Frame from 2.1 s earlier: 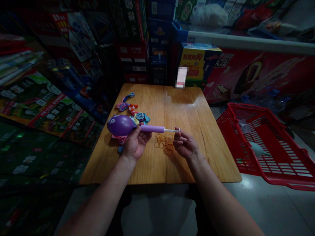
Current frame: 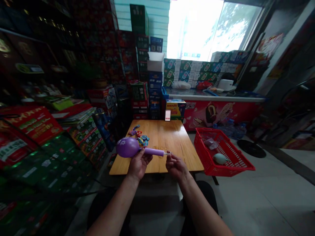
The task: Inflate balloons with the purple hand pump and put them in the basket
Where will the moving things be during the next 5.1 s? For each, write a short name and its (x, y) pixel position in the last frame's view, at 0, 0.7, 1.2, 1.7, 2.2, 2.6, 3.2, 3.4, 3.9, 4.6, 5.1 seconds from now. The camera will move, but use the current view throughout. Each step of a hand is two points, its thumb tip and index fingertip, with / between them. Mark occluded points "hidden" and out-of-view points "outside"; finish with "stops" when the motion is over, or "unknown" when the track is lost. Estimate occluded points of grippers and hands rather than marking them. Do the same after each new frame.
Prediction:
purple flower-print balloon: (128, 147) (123, 147) (120, 144) (123, 146) (124, 148) (122, 148) (129, 145) (121, 148) (118, 150) (126, 149) (123, 152)
purple hand pump: (155, 152) (153, 151) (149, 146) (152, 147) (154, 148) (152, 148) (155, 151) (149, 150) (146, 152) (153, 156) (152, 157)
left hand: (144, 150)/(144, 147) (141, 151)/(142, 147) (139, 145)/(140, 142) (141, 146)/(142, 143) (141, 147)/(143, 145) (142, 148)/(143, 145) (144, 150)/(145, 147) (140, 150)/(140, 147) (138, 152)/(139, 149) (143, 155)/(143, 152) (143, 157)/(144, 153)
right hand: (171, 153)/(170, 152) (173, 153)/(173, 151) (170, 147)/(171, 145) (169, 148)/(169, 146) (169, 148)/(168, 146) (173, 150)/(173, 148) (168, 151)/(168, 149) (174, 151)/(173, 149) (172, 153)/(172, 152) (167, 156)/(167, 155) (164, 160)/(164, 157)

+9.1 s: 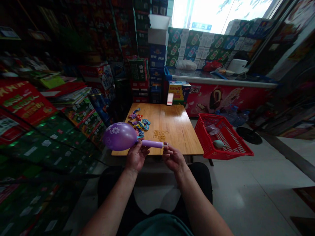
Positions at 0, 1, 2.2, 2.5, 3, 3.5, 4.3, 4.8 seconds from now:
purple flower-print balloon: (120, 136) (119, 133) (118, 130) (128, 121) (136, 119) (134, 116) (133, 118) (144, 119)
purple hand pump: (153, 144) (152, 143) (147, 137) (151, 130) (155, 128) stops
left hand: (141, 142)/(142, 139) (140, 141)/(141, 138) (139, 134)/(139, 132) (145, 126)/(145, 125) (149, 122)/(150, 121) (145, 122)/(146, 121) (143, 122)/(144, 121) (153, 125)/(153, 124)
right hand: (167, 145)/(167, 143) (169, 145)/(169, 143) (172, 137)/(170, 137) (166, 129)/(165, 129) (161, 126)/(160, 125) (161, 126)/(160, 126) (159, 125)/(159, 123) (153, 125)/(152, 128)

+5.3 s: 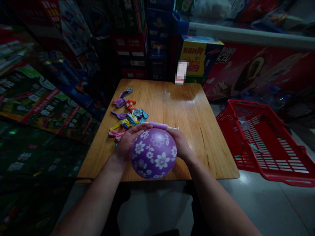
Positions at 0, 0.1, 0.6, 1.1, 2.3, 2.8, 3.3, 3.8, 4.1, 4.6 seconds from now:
purple flower-print balloon: (154, 153) (146, 156) (125, 157) (147, 199) outside hidden hidden outside hidden outside
right hand: (162, 137)/(162, 140) (165, 136)/(164, 140) (160, 147)/(160, 150) (164, 169)/(168, 168) unknown

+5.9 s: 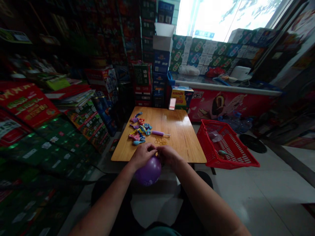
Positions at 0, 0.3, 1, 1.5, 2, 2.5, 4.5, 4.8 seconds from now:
purple flower-print balloon: (148, 171) (147, 170) (147, 171) (149, 171) (148, 173) (146, 173) (200, 151) (217, 147)
left hand: (157, 151)/(156, 151) (157, 153)/(159, 152) (154, 152)/(152, 151) (153, 150)/(152, 149) (157, 155)/(158, 152) (156, 154)/(154, 152) (213, 145)/(206, 144) (229, 143)/(224, 140)
right hand: (155, 151)/(157, 151) (156, 149)/(157, 150) (154, 150)/(155, 151) (156, 147)/(159, 149) (155, 151)/(158, 152) (153, 151)/(156, 154) (228, 147)/(224, 149) (241, 143)/(237, 147)

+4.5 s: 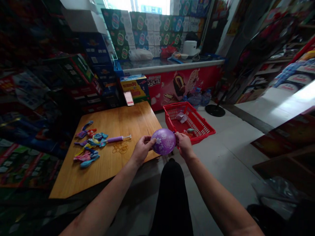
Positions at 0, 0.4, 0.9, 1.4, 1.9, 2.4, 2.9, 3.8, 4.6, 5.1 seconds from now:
purple flower-print balloon: (163, 142) (181, 130) (187, 129) (187, 132) (185, 130) stops
blue patterned uninflated balloon: (94, 155) (94, 155) (94, 155) (94, 155) (94, 155) (94, 155) (94, 155) (96, 154) (105, 145) (110, 144)
left hand: (155, 139)/(154, 139) (179, 127)/(176, 125) (186, 127)/(183, 123) (186, 130)/(184, 126) (161, 147)/(162, 143) (88, 183)/(90, 177) outside (83, 155)/(85, 156) (84, 142)/(89, 143) (95, 140)/(98, 141)
right hand: (176, 132)/(175, 136) (191, 121)/(190, 126) unknown

